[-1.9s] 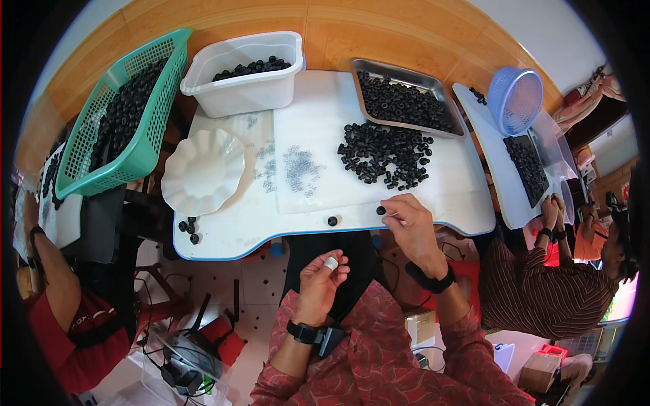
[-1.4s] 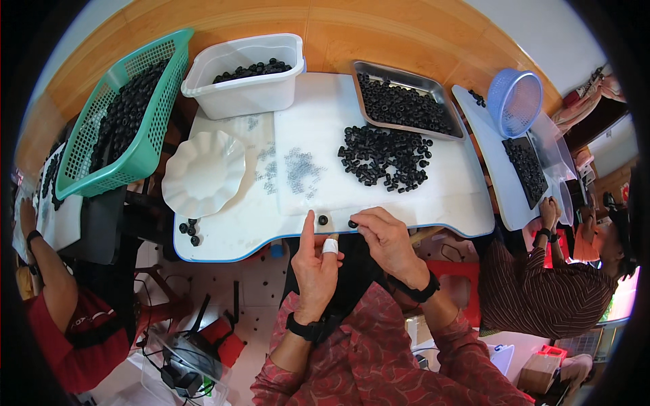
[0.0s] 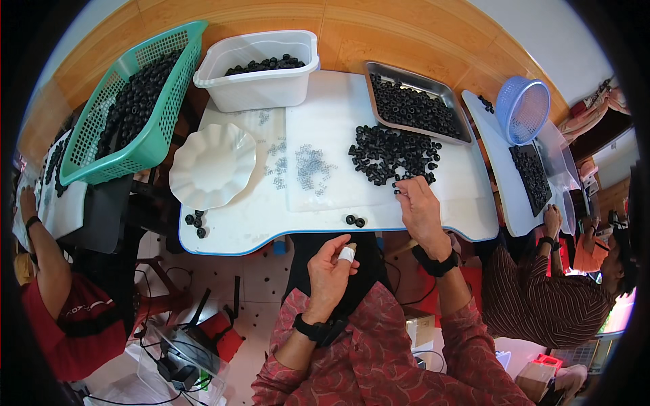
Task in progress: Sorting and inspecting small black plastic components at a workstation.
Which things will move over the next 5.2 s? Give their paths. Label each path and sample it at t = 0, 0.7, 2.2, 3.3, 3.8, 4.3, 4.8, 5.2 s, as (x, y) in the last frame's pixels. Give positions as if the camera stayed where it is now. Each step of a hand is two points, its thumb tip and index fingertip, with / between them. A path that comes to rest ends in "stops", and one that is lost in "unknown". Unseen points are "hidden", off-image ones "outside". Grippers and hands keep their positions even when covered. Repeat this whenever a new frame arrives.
round black plastic cap: (350, 219) (350, 219) (350, 219) hidden (345, 230) (336, 240) stops
small black plastic insert: (397, 191) (385, 209) hidden (370, 219) stops
left hand: (348, 251)/(350, 236) (350, 251)/(355, 240) (334, 245)/(338, 234) (348, 229)/(350, 214) (346, 237)/(347, 220) (332, 241)/(342, 227) stops
right hand: (401, 196)/(400, 187) (391, 213)/(393, 204) (334, 193)/(328, 184) (383, 217)/(384, 214) (374, 232)/(372, 228) (364, 238)/(362, 234) (364, 240)/(363, 236) (355, 245)/(354, 241)

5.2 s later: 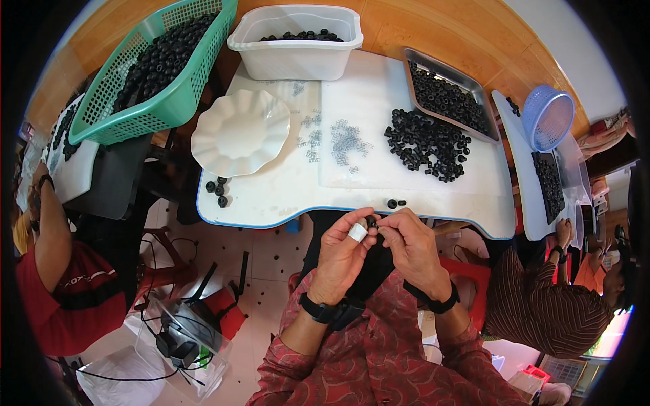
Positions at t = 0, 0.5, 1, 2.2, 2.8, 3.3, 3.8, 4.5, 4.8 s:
round black plastic cap: (371, 220) (373, 223) (377, 228) stops
small black plastic insert: (402, 202) (402, 202) (402, 202) (402, 202) (404, 202) (402, 221) (391, 230) (385, 231) (386, 231)
left hand: (362, 225)/(369, 208) (364, 227)/(369, 212) (369, 232)/(375, 217) (372, 236)/(380, 223) (370, 233)/(378, 221) stops
right hand: (386, 228)/(385, 224) (387, 230)/(386, 226) (387, 229)/(390, 226) (396, 240)/(394, 234) (408, 205)/(407, 198) (407, 224)/(399, 213) (394, 236)/(392, 223) (387, 237)/(385, 224) (387, 236)/(385, 225)

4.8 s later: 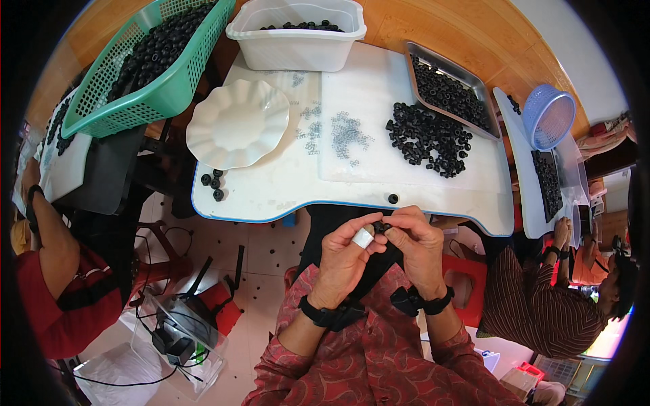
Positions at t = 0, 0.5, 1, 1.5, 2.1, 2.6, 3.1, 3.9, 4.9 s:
round black plastic cap: (379, 226) (378, 227) (379, 229) (381, 230) hidden hidden hidden (368, 230) (364, 230)
left hand: (369, 231)/(376, 214) (370, 232)/(374, 214) (371, 233)/(375, 217) (373, 235)/(378, 220) (376, 238)/(378, 223) (376, 239)/(378, 227) (379, 241)/(382, 229) (363, 233)/(373, 219) (353, 231)/(371, 217)
right hand: (387, 232)/(386, 220) (387, 232)/(386, 222) (387, 232)/(387, 224) (390, 233)/(391, 225) (385, 241)/(388, 232) (383, 246)/(385, 236) (384, 246)/(383, 237) (389, 240)/(393, 231) (386, 234)/(385, 225)

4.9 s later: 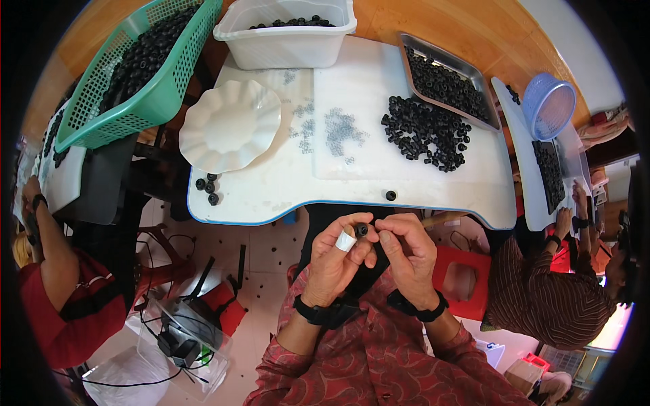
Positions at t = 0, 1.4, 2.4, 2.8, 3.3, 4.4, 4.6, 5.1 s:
round black plastic cap: (361, 229) (361, 39) hidden hidden hidden hidden hidden hidden
left hand: (349, 231)/(368, 215) (351, 228)/(350, 209) (352, 226)/(354, 212) (354, 226)/(356, 212) (350, 217)/(352, 203) (353, 217)/(360, 215) stops
right hand: (384, 233)/(382, 223) (375, 39)/(364, 39) (361, 164)/(360, 160) (360, 166)/(362, 165) (375, 180)/(378, 177) (367, 223)/(370, 217) (368, 222)/(370, 214) (367, 217)/(368, 220)

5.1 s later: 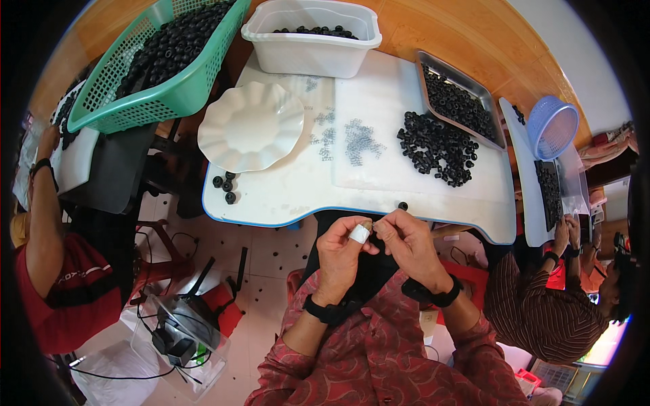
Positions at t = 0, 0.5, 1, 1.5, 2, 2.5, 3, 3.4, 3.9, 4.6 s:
round black plastic cap: (403, 206) (403, 206) (403, 206) (403, 206) (403, 206) (406, 206) (410, 220) (397, 227) (387, 230) (392, 234)
left hand: (366, 227)/(369, 221) (368, 230)/(371, 224) (350, 222)/(359, 219) (348, 222)/(357, 218) (367, 226)/(378, 229) (399, 217)/(401, 197) (406, 232)/(409, 212) (388, 235)/(394, 214) (375, 230)/(387, 218) (380, 231)/(388, 223)
right hand: (380, 225)/(381, 229) (379, 229)/(376, 237) (371, 211)/(370, 205) (375, 212)/(373, 204) (383, 232)/(384, 227) (421, 225)/(424, 223) (424, 230)/(426, 227) (421, 236)/(422, 232) (407, 239)/(410, 234) (404, 235)/(406, 231)

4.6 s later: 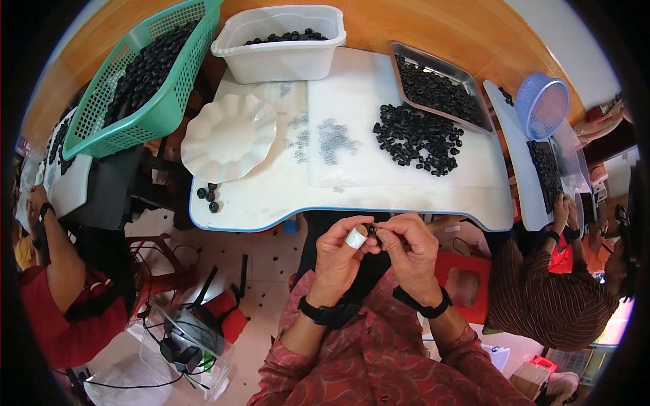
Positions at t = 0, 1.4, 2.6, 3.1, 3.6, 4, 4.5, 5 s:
round black plastic cap: (370, 229) (371, 234) (344, 226) (350, 226) (355, 228) stops
small black plastic insert: hidden hidden hidden hidden hidden (416, 162) (403, 195) (385, 213)
left hand: (359, 228)/(368, 219) (364, 236)/(370, 224) (332, 223)/(343, 215) (340, 224)/(350, 217) (342, 225)/(352, 218) (345, 226)/(356, 219) stops
right hand: (383, 230)/(385, 225) (378, 238)/(380, 234) (358, 212)/(359, 208) (440, 186)/(440, 184) (423, 172)/(422, 167) (421, 165)/(421, 161) (407, 196)/(402, 188) (389, 217)/(380, 205)

